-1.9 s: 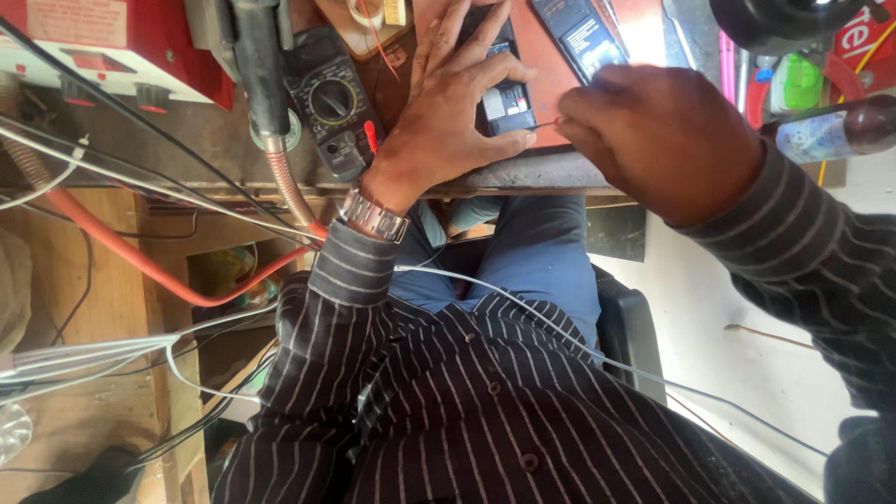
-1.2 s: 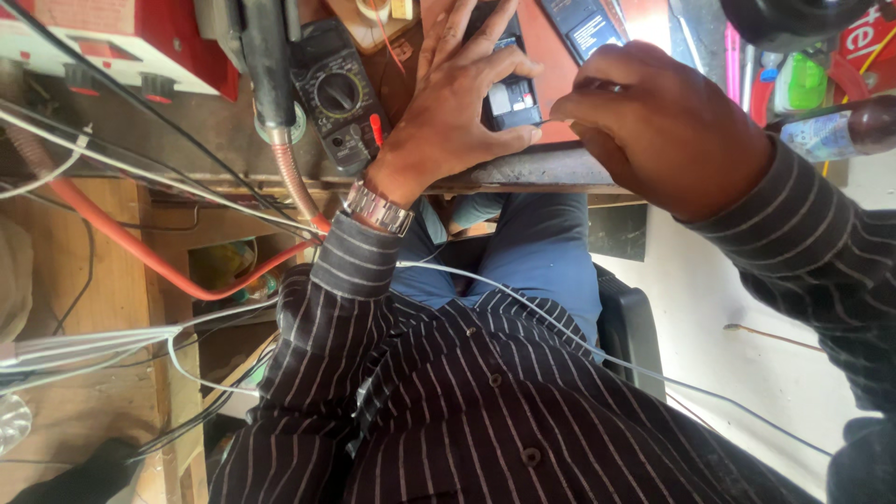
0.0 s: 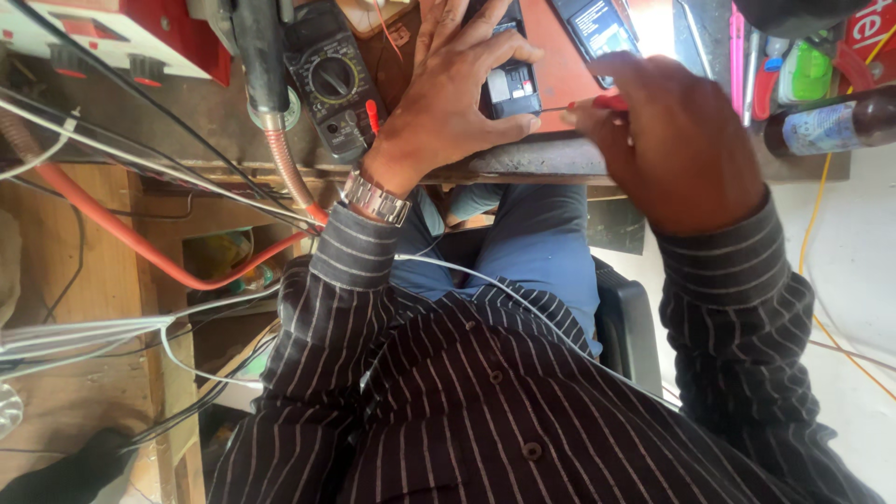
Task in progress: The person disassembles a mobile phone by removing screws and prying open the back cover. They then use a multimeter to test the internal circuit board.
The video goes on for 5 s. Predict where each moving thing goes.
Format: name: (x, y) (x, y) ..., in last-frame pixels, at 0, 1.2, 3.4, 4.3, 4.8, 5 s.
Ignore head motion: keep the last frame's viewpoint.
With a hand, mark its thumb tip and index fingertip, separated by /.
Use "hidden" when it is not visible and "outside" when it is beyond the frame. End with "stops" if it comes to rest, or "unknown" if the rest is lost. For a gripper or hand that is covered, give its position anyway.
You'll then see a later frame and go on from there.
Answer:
black mobile phone with open back: (508, 64) (510, 64) (513, 92) (513, 92) (501, 51) (494, 70)
small red-handled screwdriver: (599, 105) (586, 105) (671, 26) (669, 52) (637, 62) (634, 68)
right hand: (582, 112)/(604, 80) (581, 108)/(574, 97) (645, 24)/(653, 14) (645, 52)/(653, 49) (627, 70)/(643, 61) (624, 76)/(627, 69)

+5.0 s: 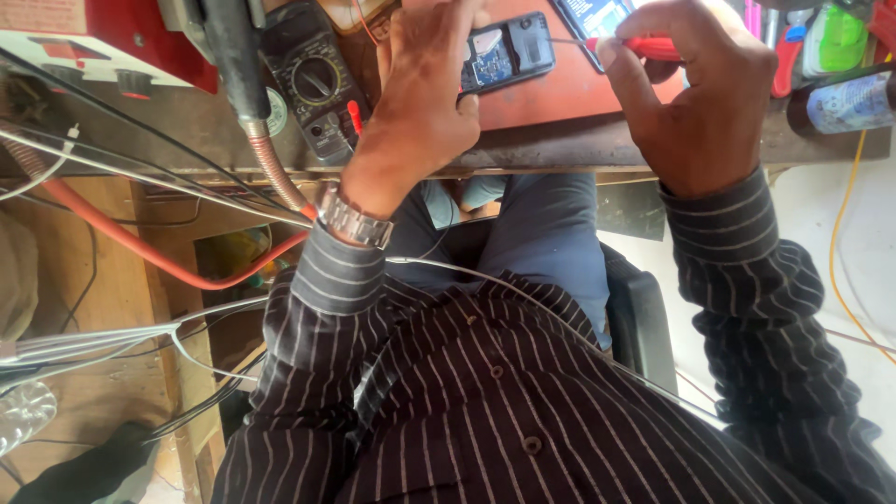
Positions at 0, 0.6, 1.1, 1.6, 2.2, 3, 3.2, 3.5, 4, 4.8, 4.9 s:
black mobile phone with open back: (490, 56) (495, 63) (501, 66) (505, 66) (514, 65) (515, 63) (515, 61) (516, 61) (516, 60) (512, 65) (511, 66)
small red-handled screwdriver: (638, 46) (622, 82) (567, 85) (587, 68) (542, 85) (556, 78) (542, 84) (571, 60) (584, 57) (538, 93) (546, 89)
left hand: (471, 99)/outside (510, 98)/(511, 29) (507, 97)/(519, 33) (514, 93)/(523, 30) (515, 88)/(527, 29) (522, 88)/(525, 22) (519, 85)/(526, 24) (518, 85)/(524, 22) (517, 85)/(524, 21) (511, 94)/(527, 31) (510, 96)/(526, 33)
right hand: (628, 55)/(631, 48) (613, 87)/(617, 87) (589, 79)/(588, 80) (566, 79)/(581, 69) (568, 80)/(603, 50) (574, 73)/(615, 52) (559, 81)/(591, 62) (569, 87)/(582, 72) (576, 80)/(595, 57) (558, 88)/(587, 68) (562, 88)/(594, 75)

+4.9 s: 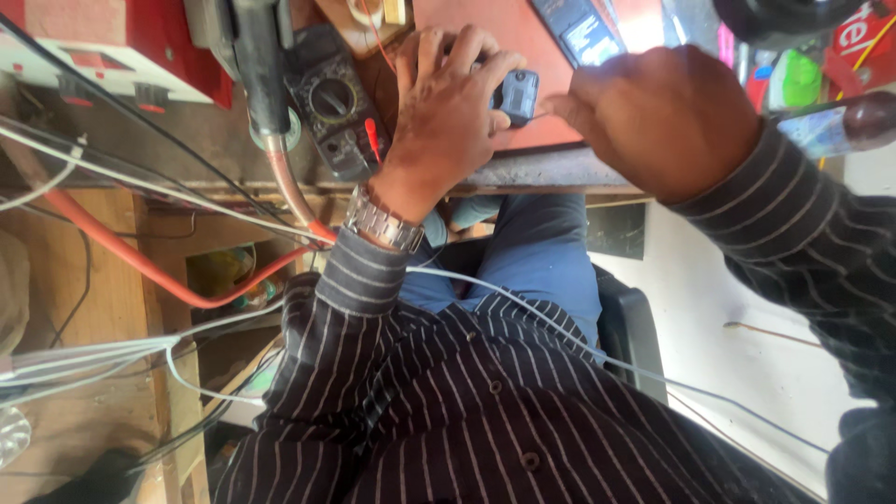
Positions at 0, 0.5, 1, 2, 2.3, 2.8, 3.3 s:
black mobile phone with open back: (510, 94) (510, 95) (510, 96) (497, 82) stops
small red-handled screwdriver: (542, 115) (542, 117) (551, 113) (546, 116) (545, 116) (570, 108) (560, 116)
left hand: (504, 122)/(521, 65) (503, 128)/(520, 70) (505, 129)/(524, 69) (509, 125)/(541, 98) stops
right hand: (557, 115)/(586, 103) (558, 127)/(568, 113) (557, 128)/(564, 106) (566, 127)/(566, 118) (556, 121)/(560, 106) (568, 122)/(562, 96) (567, 128)/(570, 113)

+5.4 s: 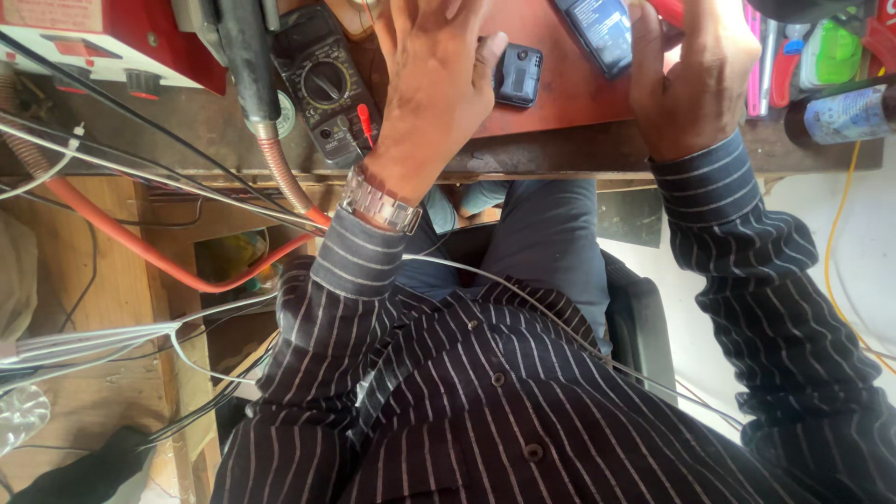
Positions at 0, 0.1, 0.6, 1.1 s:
small red-handled screwdriver: (666, 10) (669, 13) (666, 19) (633, 53)
left hand: (505, 38)/outside (515, 46)/outside (558, 80)/outside (541, 103)/(516, 54)
right hand: (644, 11)/outside (650, 16)/outside (651, 28)/(666, 9) (637, 60)/(631, 55)

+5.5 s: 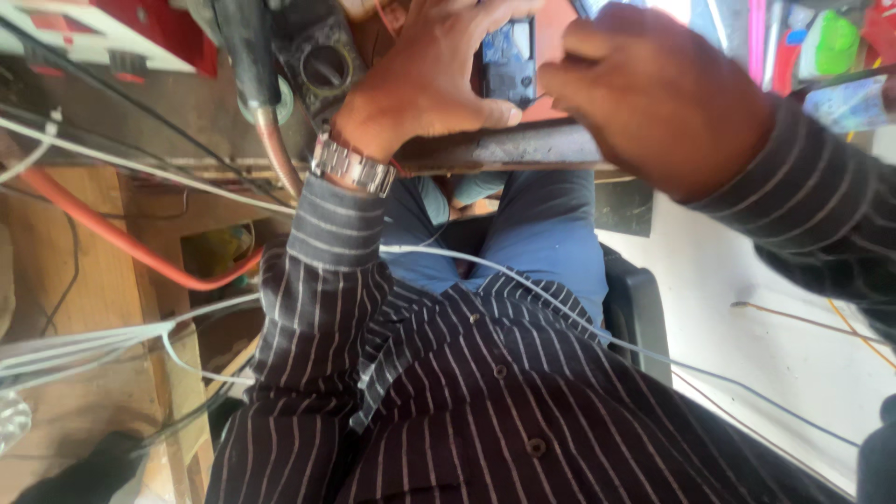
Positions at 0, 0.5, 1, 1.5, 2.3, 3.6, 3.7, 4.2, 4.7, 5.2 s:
small red-handled screwdriver: (543, 94) (541, 100) (535, 104) (536, 100) (545, 95) outside outside outside (722, 43) (713, 47)
right hand: (561, 110)/(548, 92) (550, 127)/(560, 106) (557, 121)/(589, 107) (546, 113)/(574, 105) (567, 124)/(560, 105) (640, 23)/outside (644, 24)/outside outside (709, 33)/(732, 28) (707, 44)/(713, 32)

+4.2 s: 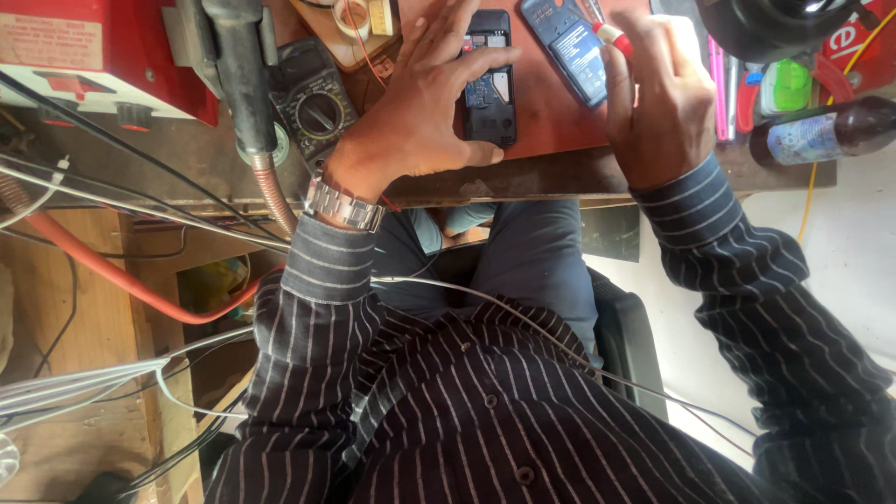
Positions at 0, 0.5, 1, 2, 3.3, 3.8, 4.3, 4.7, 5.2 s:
black mobile phone with open back: (489, 80) (487, 79) (484, 79) (477, 90) (470, 89) (472, 94) (479, 98) stops
small red-handled screwdriver: (617, 41) (689, 84) (682, 87) stops
thin metal pry tool: hidden hidden hidden (732, 110) (584, 152) (628, 168) (606, 173) (592, 186) (633, 148)
left hand: (497, 157)/(520, 52) (495, 155)/(519, 51) (497, 155)/(519, 46) (480, 139)/(496, 71) (475, 80)/(440, 11) (480, 85)/(449, 26) (485, 85)/(451, 27) (483, 87)/(450, 29) (490, 93)/(453, 20)
right hand: (611, 44)/(623, 21) (679, 73)/(699, 69) (678, 82)/(683, 72) (733, 124)/(729, 107) (620, 232)/(614, 218) (554, 186)/(569, 171) (542, 129)/(552, 118) (539, 133)/(550, 127) (544, 127)/(550, 121)

